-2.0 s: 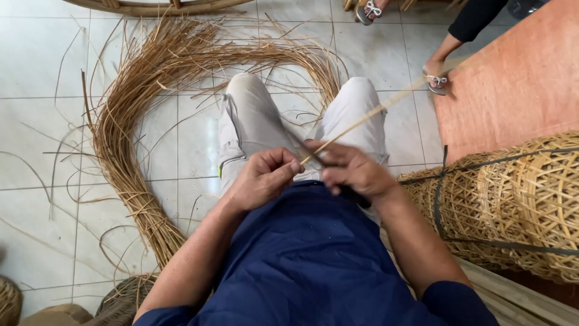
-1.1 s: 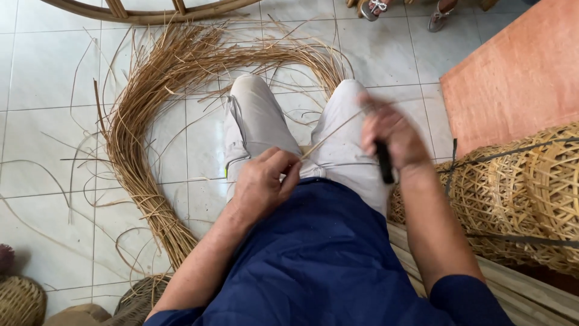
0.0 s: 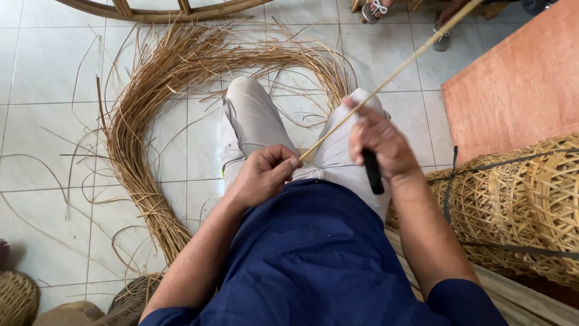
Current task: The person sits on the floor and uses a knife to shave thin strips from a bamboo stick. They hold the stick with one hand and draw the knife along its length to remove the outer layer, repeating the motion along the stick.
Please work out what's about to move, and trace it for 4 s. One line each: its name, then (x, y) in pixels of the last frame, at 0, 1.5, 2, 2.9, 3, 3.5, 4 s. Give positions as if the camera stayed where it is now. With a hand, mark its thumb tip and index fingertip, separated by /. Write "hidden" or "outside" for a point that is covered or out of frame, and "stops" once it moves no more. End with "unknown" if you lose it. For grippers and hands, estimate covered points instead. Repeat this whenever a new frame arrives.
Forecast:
black-handled knife: (365, 138) (332, 133) (314, 159) (318, 155) (351, 142) (394, 109) (372, 123)
thin bamboo strip: (385, 83) (363, 83) (379, 84) (336, 129) (323, 137) (378, 118) (388, 110)
left hand: (296, 162)/(297, 167) (297, 160)/(300, 158) (299, 156)/(301, 161) (295, 164)/(293, 163) (286, 169)/(285, 167) (280, 190)/(281, 187) (333, 145)/(331, 149)
right hand: (357, 135)/(346, 101) (335, 150)/(324, 121) (314, 173)/(298, 138) (324, 161)/(310, 133) (348, 144)/(334, 118) (368, 121)/(372, 113) (344, 141)/(345, 131)

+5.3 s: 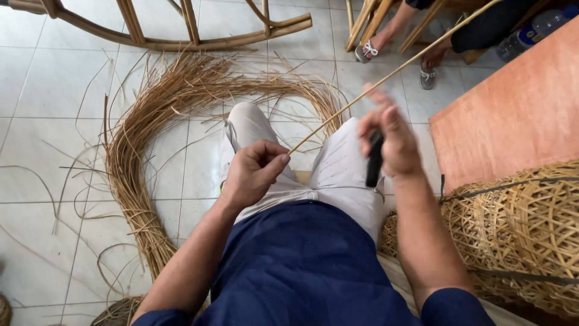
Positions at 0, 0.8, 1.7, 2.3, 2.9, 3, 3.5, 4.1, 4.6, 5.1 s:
black-handled knife: (377, 131) (351, 154) (364, 129) (315, 177) (343, 160) (349, 153) (327, 170) (296, 171) stops
thin bamboo strip: (385, 80) (322, 144) (383, 102) (362, 115) (326, 144) (331, 139) (341, 111) (335, 113) (349, 113) (356, 116)
left hand: (286, 159)/(287, 154) (292, 172)/(289, 170) (297, 175)/(301, 172) (298, 168)/(299, 173) (294, 177)/(292, 177) (295, 172)/(292, 173) (293, 174)/(297, 173) (311, 176)/(311, 183) (298, 178)/(299, 183) (300, 178)/(302, 180)
right hand: (395, 104)/(366, 92) (341, 149)/(333, 124) (365, 129)/(352, 111) (317, 181)/(304, 158) (338, 158)/(327, 132) (344, 149)/(333, 124) (324, 171)/(312, 143) (300, 186)/(293, 153) (294, 187)/(290, 151) (297, 185)/(300, 145)

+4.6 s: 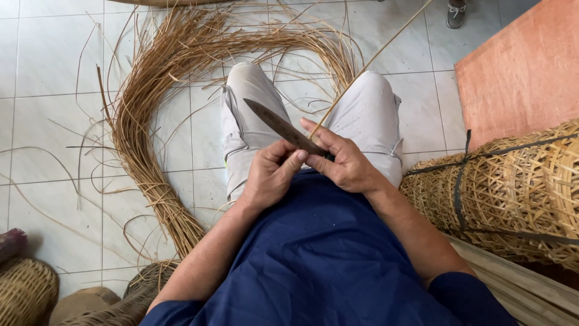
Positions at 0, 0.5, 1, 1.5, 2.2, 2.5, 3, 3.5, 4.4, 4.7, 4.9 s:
black-handled knife: (303, 142) (303, 141) (318, 145) (309, 144) (308, 135) (301, 144) (367, 111) (366, 106) (371, 119) (314, 142) (332, 138)
thin bamboo strip: (365, 69) (373, 72) (362, 73) (381, 77) (373, 62) (356, 67) (342, 103) (379, 75) (351, 74) (349, 108) (360, 71)
left hand: (306, 150)/(308, 155) (309, 149)/(311, 152) (300, 150)/(304, 151) (299, 149)/(303, 152) (300, 147)/(304, 151) (312, 153)/(317, 154) (294, 154)/(298, 149) (287, 153)/(291, 150) (286, 153)/(286, 157) (297, 148)/(300, 155) (291, 150)/(294, 159)
right hand: (302, 160)/(296, 119) (306, 158)/(307, 111) (320, 152)/(307, 133) (315, 159)/(300, 130) (312, 153)/(302, 116) (309, 160)/(299, 121) (362, 103)/(349, 80) (363, 109)/(349, 84) (367, 108)/(356, 78) (319, 151)/(305, 126) (329, 142)/(314, 116)

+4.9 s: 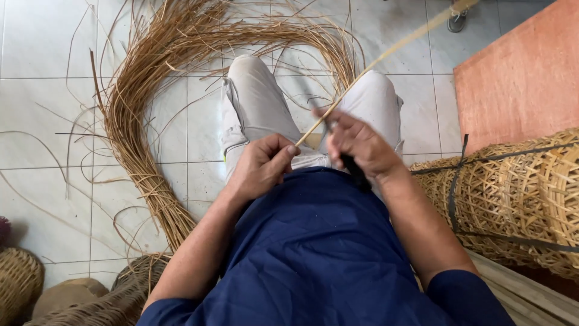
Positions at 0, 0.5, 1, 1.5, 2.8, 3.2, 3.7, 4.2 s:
black-handled knife: (335, 138) (310, 145) (357, 118) (340, 138) (346, 139) (343, 136) (313, 148) (311, 144)
thin bamboo strip: (366, 71) (371, 72) (365, 85) (367, 82) (341, 101) (388, 72) (407, 93) (374, 70)
left hand: (293, 149)/(296, 157) (297, 151)/(301, 160) (287, 156)/(291, 164) (292, 159)/(287, 158) (295, 149)/(295, 155) (304, 151)/(304, 157) (309, 157)/(300, 157) (303, 149)/(301, 155)
right hand: (331, 141)/(318, 114) (315, 157)/(299, 133) (353, 119)/(338, 94) (340, 138)/(324, 113) (343, 133)/(328, 106) (340, 141)/(324, 115) (319, 162)/(305, 138) (314, 157)/(298, 133)

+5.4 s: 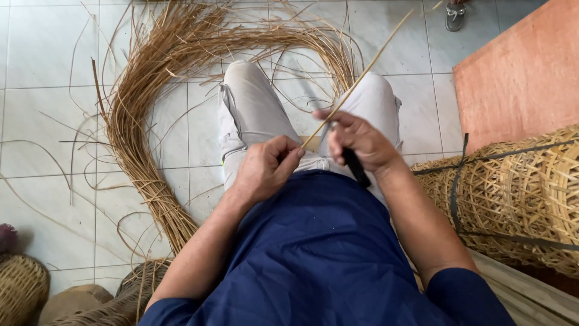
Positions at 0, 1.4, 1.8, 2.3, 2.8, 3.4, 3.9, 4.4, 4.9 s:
black-handled knife: (337, 134) (334, 122) (361, 125) (372, 138) (375, 132) (304, 146) stops
thin bamboo strip: (364, 74) (393, 34) (393, 61) (345, 80) (347, 108) (342, 79) (349, 75) (330, 92) (358, 80)
left hand: (299, 151)/(298, 156) (299, 146)/(289, 155) (294, 155)/(285, 158) (292, 155)/(293, 160) (299, 153)/(304, 153) (305, 147)/(314, 139) (316, 153)/(313, 157) (304, 153)/(303, 158) (307, 156)/(305, 160)
right hand: (335, 136)/(319, 113) (333, 125)/(323, 111) (357, 108)/(344, 81) (369, 113)/(354, 89) (371, 122)/(360, 89) (314, 163)/(306, 124) (312, 160)/(305, 123) (307, 161)/(298, 134) (307, 163)/(298, 134)

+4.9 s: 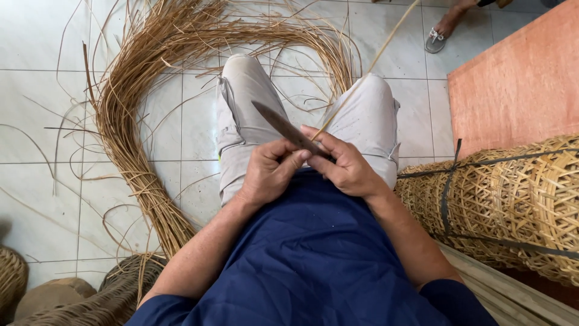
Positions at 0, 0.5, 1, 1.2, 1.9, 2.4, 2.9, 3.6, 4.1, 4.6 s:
black-handled knife: (304, 142) (302, 145) (321, 139) (353, 126) (354, 130) (322, 168) (321, 159) (331, 167) (343, 162) (366, 152)
thin bamboo strip: (364, 77) (373, 78) (361, 75) (365, 75) (375, 73) (356, 107) (353, 100) (344, 117) (374, 126) (401, 95)
left hand: (309, 151)/(307, 155) (311, 151)/(313, 148) (303, 146)/(307, 146) (303, 148)/(306, 151) (312, 159)/(314, 154) (331, 165)/(338, 171) (332, 167)/(334, 165) (319, 164)/(330, 167) (336, 165)/(344, 172) (305, 161)/(304, 170)
right hand: (309, 158)/(300, 129) (308, 162)/(299, 127) (325, 150)/(311, 124) (347, 126)/(333, 98) (353, 140)/(343, 111) (334, 185)/(321, 144) (333, 181)/(328, 140) (344, 187)/(346, 140) (352, 180)/(333, 148) (363, 152)/(349, 121)

